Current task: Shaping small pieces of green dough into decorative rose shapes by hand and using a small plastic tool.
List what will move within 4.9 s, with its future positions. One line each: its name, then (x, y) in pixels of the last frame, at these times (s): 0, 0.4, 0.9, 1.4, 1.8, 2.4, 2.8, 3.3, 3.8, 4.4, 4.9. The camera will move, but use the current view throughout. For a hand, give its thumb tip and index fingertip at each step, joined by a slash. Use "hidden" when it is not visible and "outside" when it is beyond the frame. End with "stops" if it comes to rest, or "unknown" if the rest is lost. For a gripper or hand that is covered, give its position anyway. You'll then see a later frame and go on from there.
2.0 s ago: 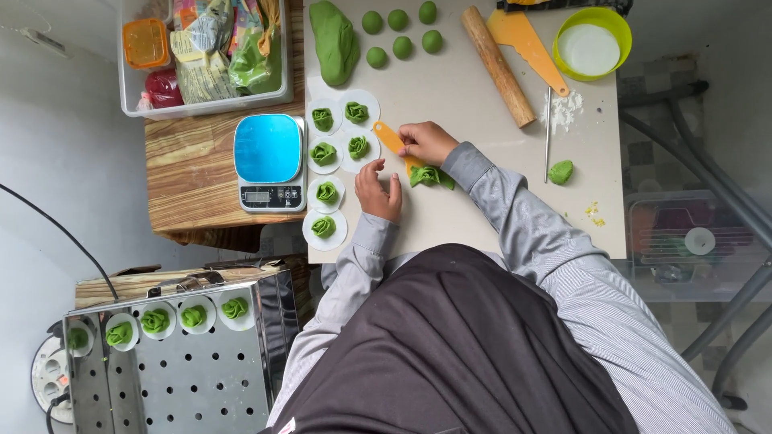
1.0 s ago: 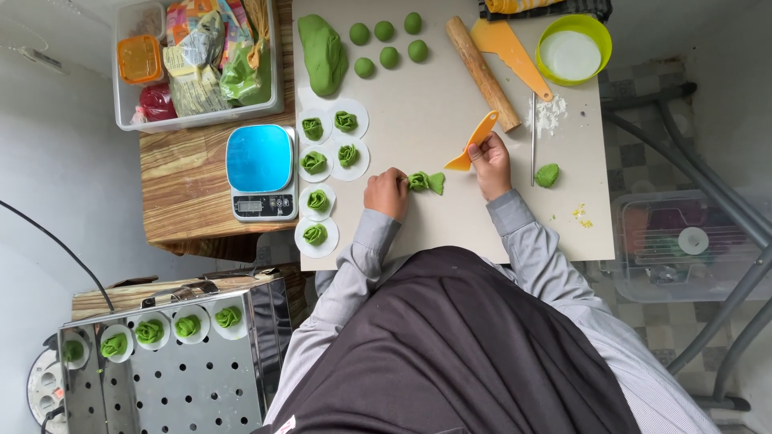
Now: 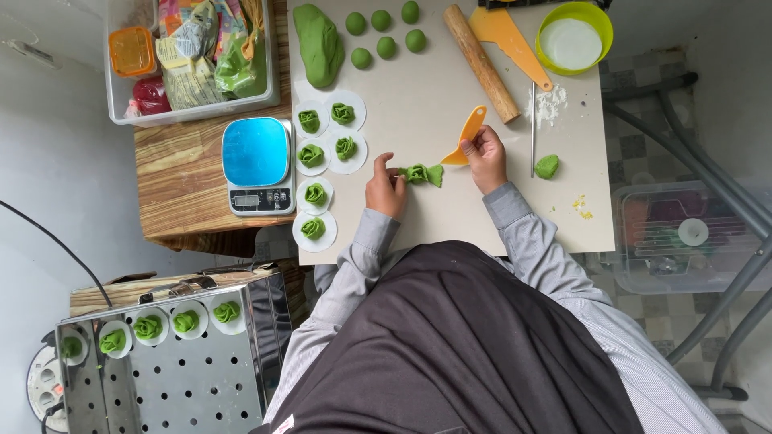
left hand: (400, 178)/(391, 157) (400, 181)/(390, 160) (403, 185)/(396, 160) (409, 182)/(404, 158) (409, 180)/(406, 155) (412, 186)/(408, 166) (413, 185)/(411, 169) (415, 187)/(412, 166) (413, 186)/(407, 168) (408, 185)/(404, 173) (408, 185)/(404, 174)

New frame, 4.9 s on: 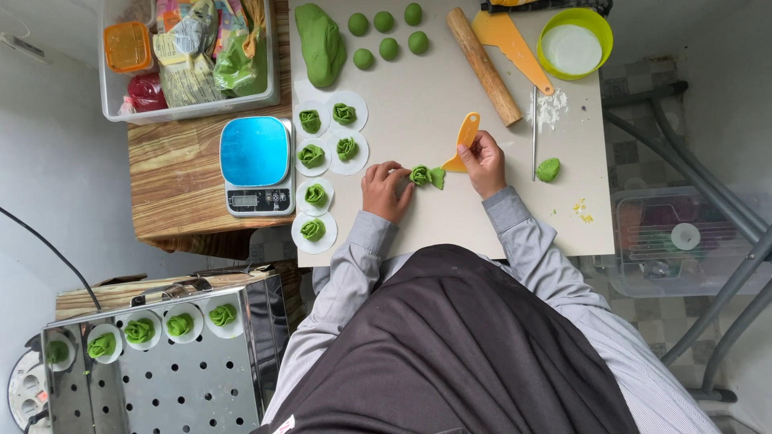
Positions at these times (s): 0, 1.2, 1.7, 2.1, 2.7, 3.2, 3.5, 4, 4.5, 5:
small orange plastic scraper: (464, 142) (465, 148) (464, 161) (471, 170) (476, 166) (467, 157) (458, 160) stops
left hand: (411, 187)/(408, 175) (411, 189)/(405, 168) (440, 204)/(431, 191) (442, 192)/(428, 189) (430, 190)/(425, 192) (431, 187)/(425, 193) (430, 187)/(425, 193) (433, 190)/(423, 197) (426, 186)/(423, 194) (429, 187)/(423, 190)
right hand: (460, 144)/(465, 141) (457, 152)/(479, 135) (453, 165)/(477, 150) (460, 168)/(485, 145) (465, 165)/(493, 143) (473, 163)/(502, 151) (462, 169)/(476, 157) (441, 185)/(438, 180) (434, 182)/(439, 183) (433, 182)/(439, 182)

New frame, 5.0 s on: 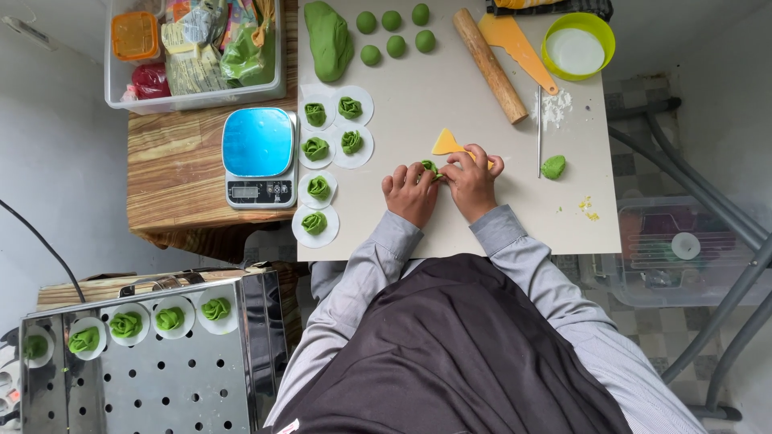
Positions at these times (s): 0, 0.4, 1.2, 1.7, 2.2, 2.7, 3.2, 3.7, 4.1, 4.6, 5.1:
left hand: (434, 177)/(428, 179) (433, 178)/(428, 183) (431, 181)/(427, 185) (424, 185)/(416, 186) (423, 181)/(417, 182) (420, 181)/(407, 166) (422, 179)/(415, 169) (417, 180)/(416, 169) (415, 179)/(415, 169) (424, 184)/(417, 163) (429, 187)/(418, 159)
right hand: (438, 173)/(444, 174) (436, 181)/(442, 169) (440, 176)/(440, 173) (437, 179)/(438, 178) (436, 178)/(436, 175) (437, 173)/(440, 158) stops

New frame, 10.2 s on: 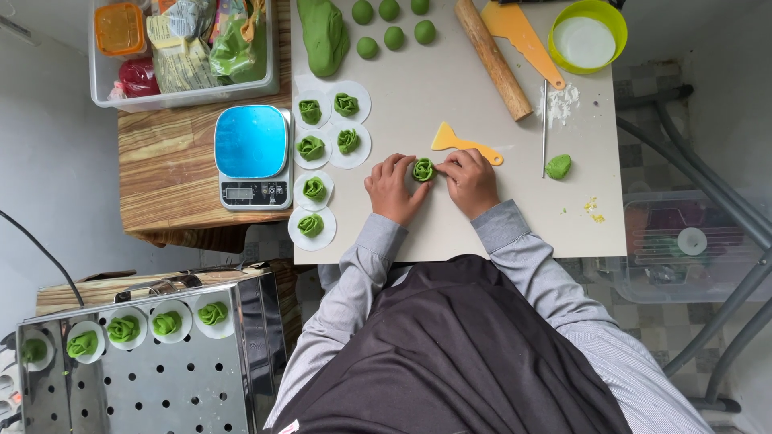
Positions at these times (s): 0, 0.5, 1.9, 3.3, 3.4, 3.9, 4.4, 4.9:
small orange plastic scraper: (464, 145) (464, 145) (464, 145) (464, 145) (464, 145) (441, 142) (463, 157) (460, 167)
round white paper liner: hidden hidden (575, 39) (494, 58) (455, 90) (408, 123) stops
right hand: (450, 168)/(440, 170) (448, 169)/(438, 169) (571, 57)/(598, 26) (495, 62)/(518, 15) (455, 94)/(462, 49) (425, 129)/(428, 99) (469, 167)/(476, 157) (465, 167)/(465, 163)

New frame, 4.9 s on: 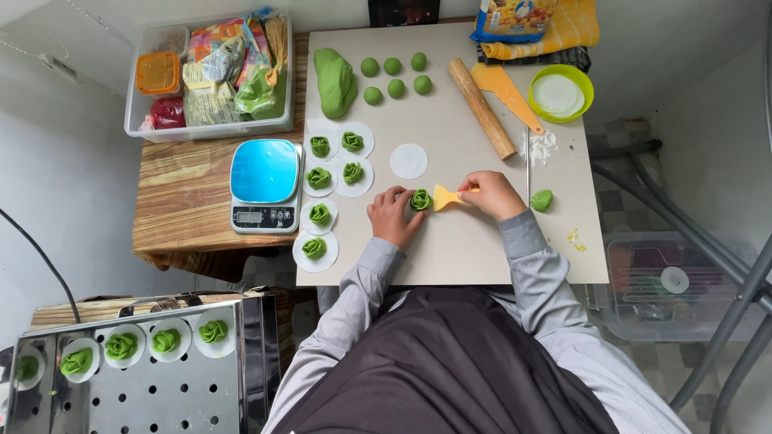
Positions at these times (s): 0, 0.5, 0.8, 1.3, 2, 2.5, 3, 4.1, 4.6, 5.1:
small orange plastic scraper: (456, 197) (449, 186) (459, 183) (445, 189) (445, 190) (442, 170) (440, 171) (448, 165) stops
green dough rose: (420, 200) (421, 197) (421, 195) (420, 195) (410, 189) (406, 155) stops
left hand: (425, 215)/(415, 194) (426, 211)/(416, 189) (425, 211)/(416, 187) (426, 211)/(420, 186) (424, 202)/(408, 179) (416, 167)/(403, 144) (415, 170)/(406, 151) stops
right hand: (460, 196)/(460, 193) (456, 181)/(456, 181) (465, 180)/(465, 180) (452, 184)/(453, 184) (452, 190)/(448, 183) (446, 183)/(445, 167) (445, 184)/(445, 169) (453, 178)/(453, 163) stops

